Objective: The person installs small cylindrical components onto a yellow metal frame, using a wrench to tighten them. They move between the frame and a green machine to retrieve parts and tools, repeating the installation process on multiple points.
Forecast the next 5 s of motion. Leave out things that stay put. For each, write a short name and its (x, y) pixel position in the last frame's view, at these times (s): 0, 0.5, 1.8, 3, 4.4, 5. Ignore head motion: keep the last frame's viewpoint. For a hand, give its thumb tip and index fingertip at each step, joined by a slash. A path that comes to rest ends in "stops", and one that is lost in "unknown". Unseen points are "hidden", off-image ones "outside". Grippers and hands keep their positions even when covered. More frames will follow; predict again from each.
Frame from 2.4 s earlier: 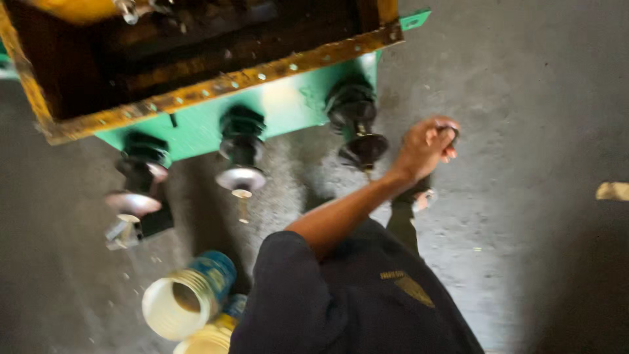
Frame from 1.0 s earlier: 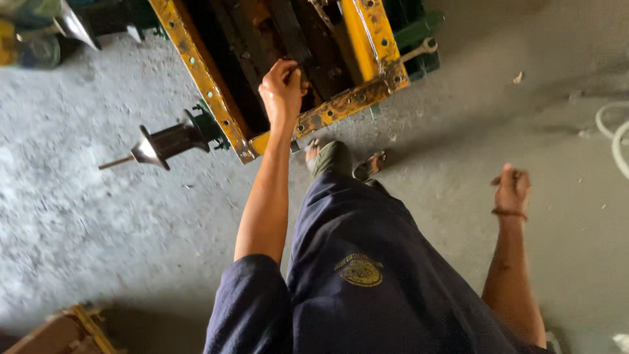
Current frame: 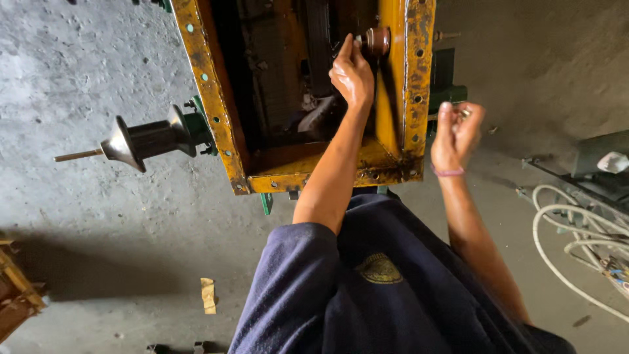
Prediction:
small brass nut: (463, 113) (436, 111) (369, 43) (348, 58) hidden hidden
left hand: (354, 42)/(347, 33) (356, 54)/(351, 38) (367, 37)/(367, 31) (347, 61)/(345, 49) (343, 60)/(356, 21) (342, 56)/(362, 22)
right hand: (446, 107)/(454, 112) (422, 107)/(431, 108) (375, 45)/(369, 41) (370, 55)/(360, 44) (371, 56)/(360, 45) (370, 60)/(359, 52)

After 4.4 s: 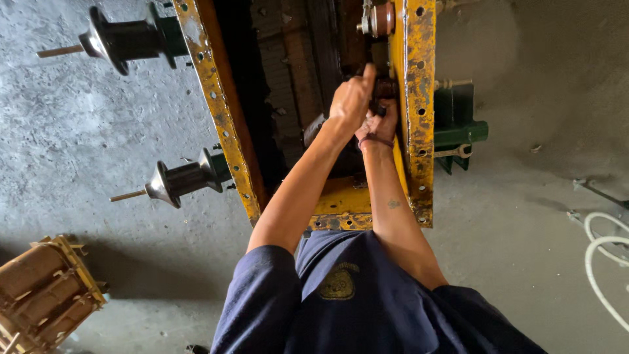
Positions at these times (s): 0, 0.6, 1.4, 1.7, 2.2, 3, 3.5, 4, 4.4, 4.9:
left hand: (358, 96)/(369, 61) (357, 92)/(377, 60) (359, 90)/(380, 54) (358, 90)/(380, 52) (364, 93)/(362, 81) (368, 94)/(369, 87) (371, 98)/(367, 92) (374, 94)/(370, 93) (376, 108)/(372, 98) (371, 95)/(363, 97)
right hand: (385, 93)/(375, 82) (385, 95)/(375, 88) (385, 92)/(376, 80) (386, 92)/(371, 83) (391, 90)/(374, 86) (393, 89)/(382, 88) (394, 88)/(378, 86) (392, 94)/(382, 94) (376, 101)/(367, 100) (528, 213)/(534, 214)

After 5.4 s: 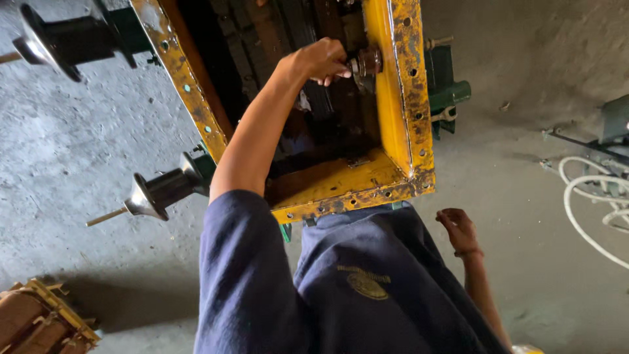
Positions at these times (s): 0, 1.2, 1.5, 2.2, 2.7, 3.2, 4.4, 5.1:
left hand: (345, 68)/(334, 72) (353, 59)/(344, 63) (345, 59)/(341, 65) (354, 60)/(345, 65) (364, 104)/(362, 82) (374, 107)/(356, 84) (350, 63)/(342, 71) (354, 70)/(341, 69)
right hand: (439, 215)/(444, 213) (472, 204)/(474, 201) (451, 221)/(454, 220) (451, 222)/(455, 221) (467, 198)/(471, 195) (444, 229)/(449, 229) (448, 221)/(454, 221) (447, 202)/(450, 199)

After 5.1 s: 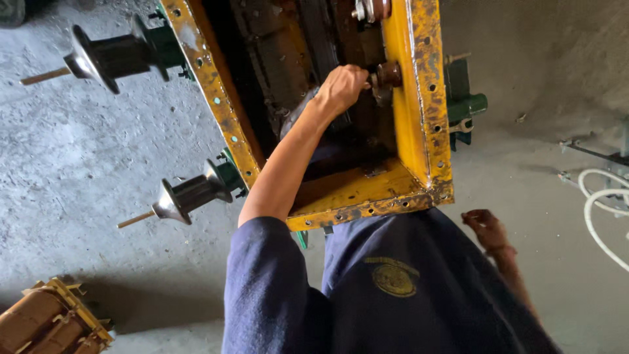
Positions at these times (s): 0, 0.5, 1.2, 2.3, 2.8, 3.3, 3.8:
left hand: (372, 83)/(359, 81) (350, 14)/(353, 7) (338, 153)/(328, 142) outside/(238, 14) outside outside outside
right hand: (463, 212)/(467, 210) (450, 222)/(455, 221) (487, 214)/(487, 212) (621, 84)/(613, 89) outside outside unknown

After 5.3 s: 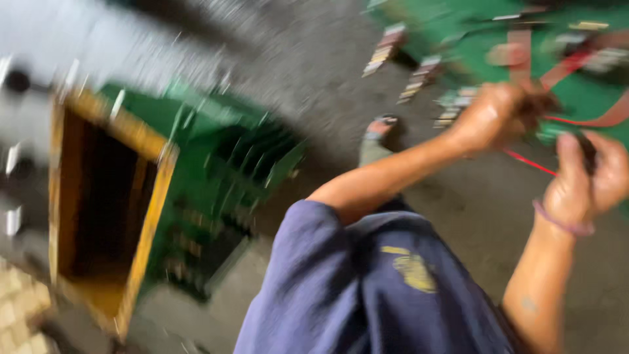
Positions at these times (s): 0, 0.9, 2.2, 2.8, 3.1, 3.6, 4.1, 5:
small dark nut and washer: (584, 149) (313, 285) (151, 340) (133, 261) (157, 250) (191, 233) (173, 244) (188, 239)
left hand: (538, 105)/(554, 100) (307, 290)/(306, 279) (151, 342)/(150, 335) (132, 262)/(132, 258) (177, 227)/(178, 228) (188, 231)/(192, 227) (180, 237)/(185, 232) (184, 234)/(188, 233)
right hand: (559, 144)/(574, 144) (314, 288)/(315, 280) (193, 333)/(194, 332) (263, 328)/(268, 331) (223, 351)/outside outside (164, 256)/(167, 259) (160, 304)/(162, 309)

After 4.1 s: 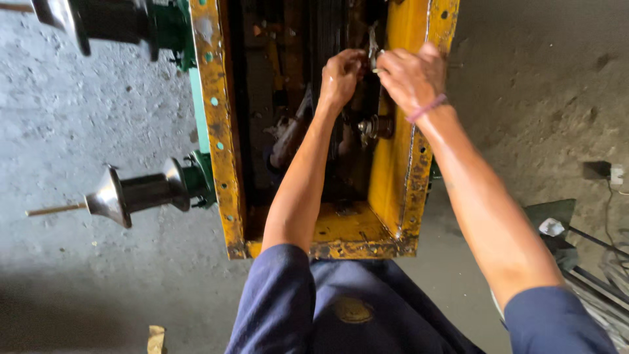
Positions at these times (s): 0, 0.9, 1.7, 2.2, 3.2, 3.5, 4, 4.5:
left hand: (362, 62)/(365, 49) (362, 58)/(364, 56) (348, 64)/(349, 60) (352, 66)/(351, 58) (349, 65)/(353, 63) (346, 67)/(348, 61) (345, 65)/(350, 56) (350, 66)/(352, 62)
right hand: (380, 65)/(385, 69) (448, 99)/(458, 102) (422, 186)/(429, 187) (419, 166)/(433, 164) (419, 163)/(424, 165) (417, 164)/(423, 165) (412, 166)/(424, 166) (410, 165)/(425, 166)

